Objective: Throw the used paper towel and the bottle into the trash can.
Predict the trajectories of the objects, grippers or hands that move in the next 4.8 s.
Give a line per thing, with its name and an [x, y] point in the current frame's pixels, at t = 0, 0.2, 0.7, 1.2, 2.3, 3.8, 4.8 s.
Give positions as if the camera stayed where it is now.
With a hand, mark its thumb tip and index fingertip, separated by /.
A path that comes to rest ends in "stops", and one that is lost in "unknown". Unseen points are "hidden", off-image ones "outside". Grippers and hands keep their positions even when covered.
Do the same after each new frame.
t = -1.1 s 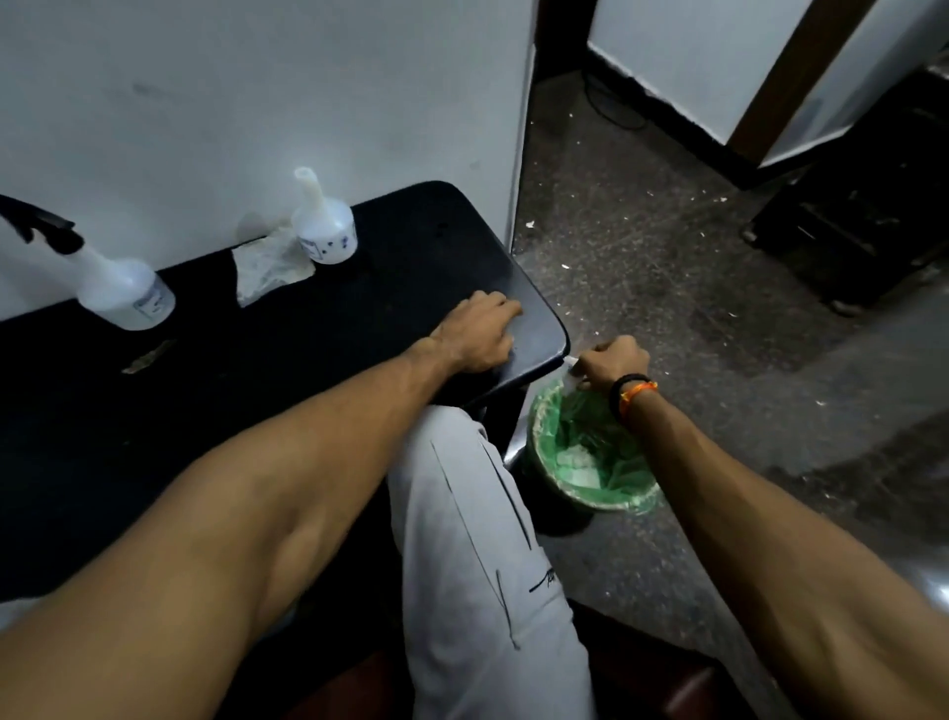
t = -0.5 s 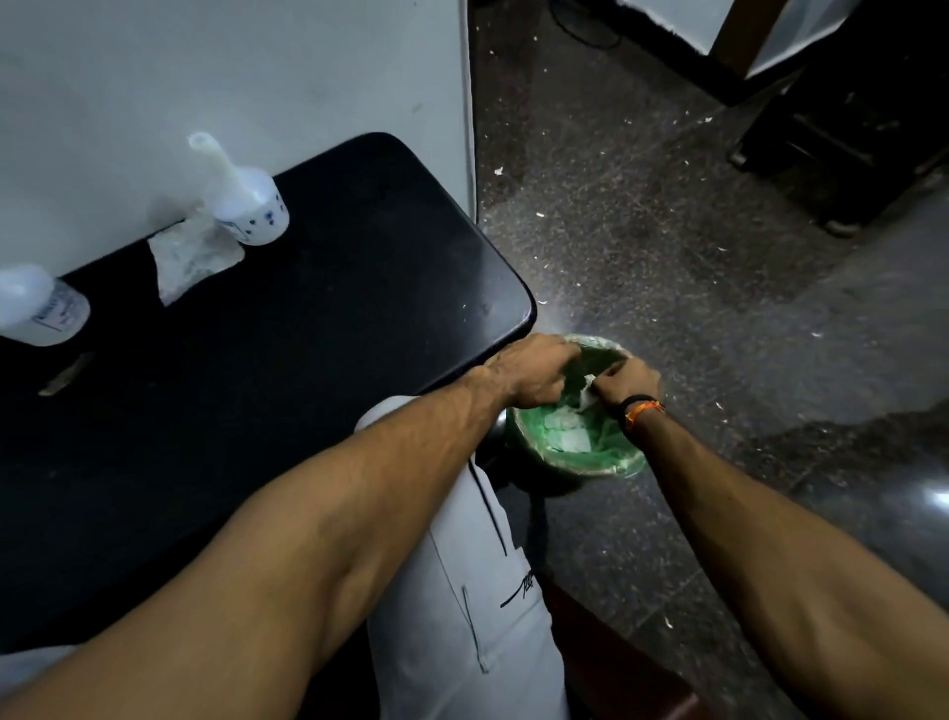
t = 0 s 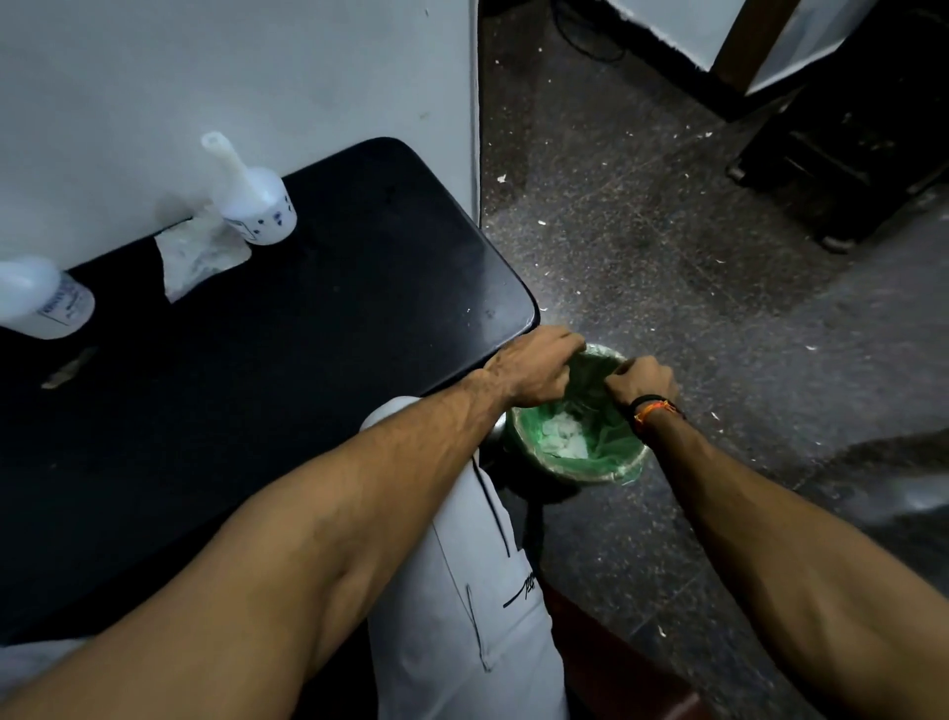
white plastic bottle without nozzle: [257, 200] [257, 200] [257, 200] [257, 200] [281, 242] [600, 416] [524, 467]
left hand: [556, 368]/[570, 352] [536, 344]/[553, 323] [336, 301]/[340, 265] [190, 315]/[181, 276] [230, 307]/[221, 263] [566, 395]/[575, 360] [355, 298]/[362, 265]
right hand: [609, 382]/[616, 381] [597, 358]/[600, 359] [459, 292]/[452, 287] [307, 262]/[301, 247] [259, 216]/[292, 202] [603, 379]/[619, 384] [417, 266]/[416, 257]

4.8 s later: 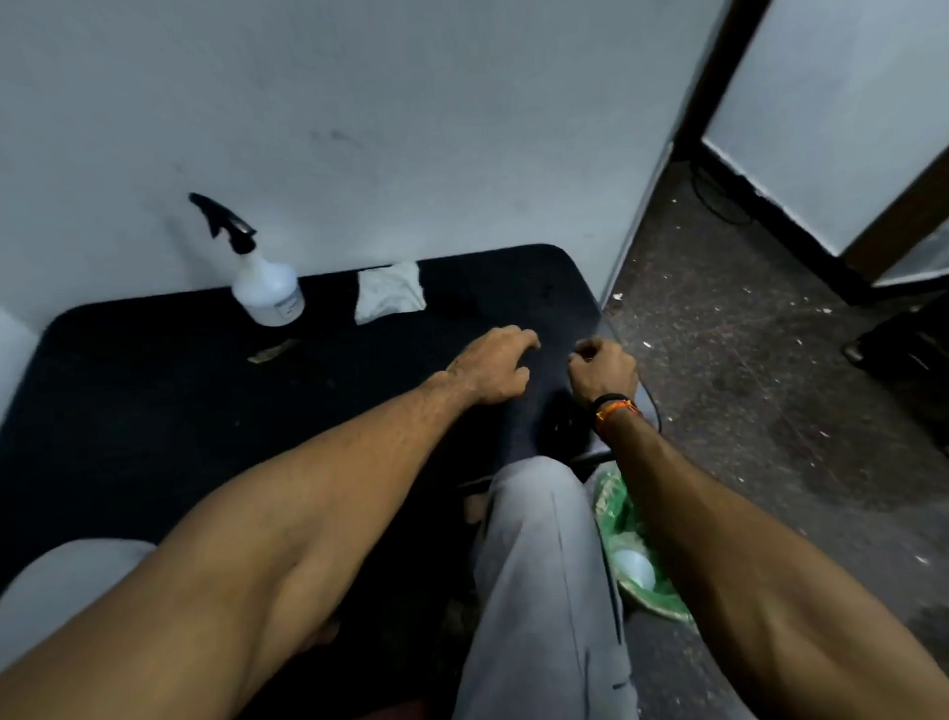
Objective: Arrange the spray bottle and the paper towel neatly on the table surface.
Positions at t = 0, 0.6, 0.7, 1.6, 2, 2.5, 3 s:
white spray bottle with black trigger: [264, 285] [264, 285] [264, 285] [289, 278] [301, 281] stops
left hand: [522, 368]/[532, 343] [310, 334]/[305, 313] [289, 327]/[278, 310] [311, 291]/[269, 265] [289, 302]/[280, 265] [325, 291]/[281, 262] [298, 302]/[278, 256]
right hand: [575, 357]/[573, 349] [394, 319]/[393, 315] [386, 313]/[384, 308] [378, 308]/[378, 301] [381, 307]/[382, 299] [369, 318]/[374, 313] [372, 325]/[381, 314]

